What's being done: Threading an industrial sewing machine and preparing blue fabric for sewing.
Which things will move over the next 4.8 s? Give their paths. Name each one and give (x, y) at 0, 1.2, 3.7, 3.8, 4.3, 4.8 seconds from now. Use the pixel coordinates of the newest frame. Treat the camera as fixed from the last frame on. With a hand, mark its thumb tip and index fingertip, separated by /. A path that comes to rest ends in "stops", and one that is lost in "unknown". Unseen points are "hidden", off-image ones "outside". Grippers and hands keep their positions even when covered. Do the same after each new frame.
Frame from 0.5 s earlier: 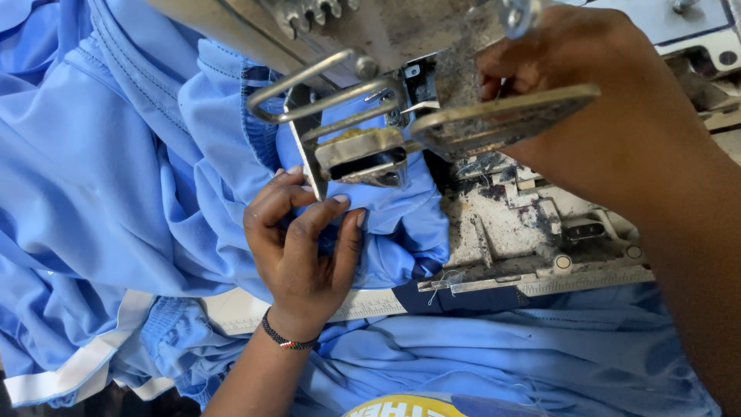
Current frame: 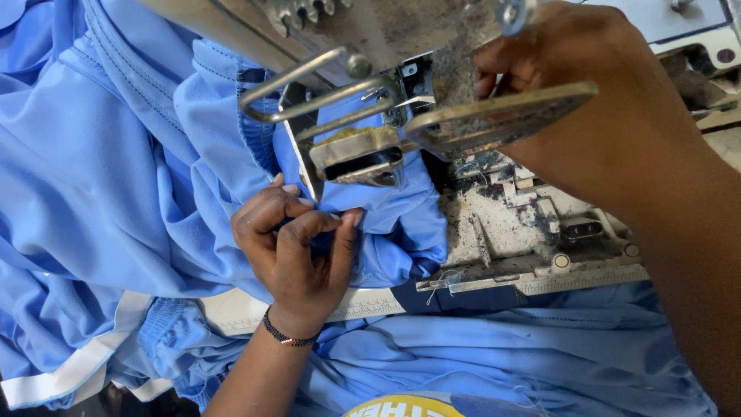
blue shorts with elastic waistband and navy stripes: (245, 174) (245, 174) (245, 174) (245, 174) (239, 226) (267, 232)
hinged sewing machine front cover: (535, 235) (535, 235) (535, 235) (535, 235) (544, 256) (576, 176)
metal tweezers: (484, 96) (485, 95) hidden hidden hidden (569, 107)
left hand: (351, 215)/(329, 220) (353, 214)/(326, 221) (353, 221)/(318, 217) (383, 290)/(336, 260) (231, 321)/(203, 259) (383, 384)/(405, 324)
right hand: (487, 125)/(498, 105) (484, 126)/(498, 115) (638, 30)/(647, 27) (680, 150)/(691, 84) (582, 234)/(608, 225) (585, 76)/(583, 63)

